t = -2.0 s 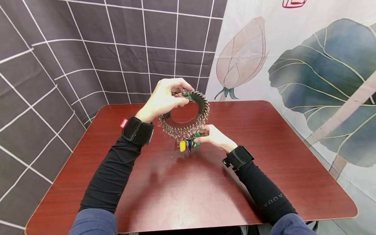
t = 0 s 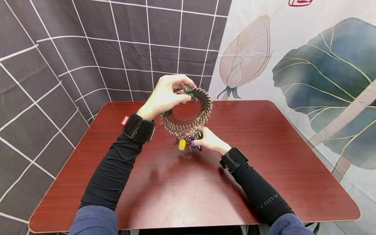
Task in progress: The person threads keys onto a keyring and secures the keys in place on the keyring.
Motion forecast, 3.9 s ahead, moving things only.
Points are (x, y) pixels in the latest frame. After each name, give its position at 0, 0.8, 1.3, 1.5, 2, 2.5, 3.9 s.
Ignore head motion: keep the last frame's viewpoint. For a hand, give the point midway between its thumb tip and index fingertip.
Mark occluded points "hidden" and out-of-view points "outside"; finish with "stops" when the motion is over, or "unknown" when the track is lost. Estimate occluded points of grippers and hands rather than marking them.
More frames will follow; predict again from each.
right hand: (195, 140) (194, 140) (193, 136) (195, 135) (195, 138) (195, 139) (206, 131)

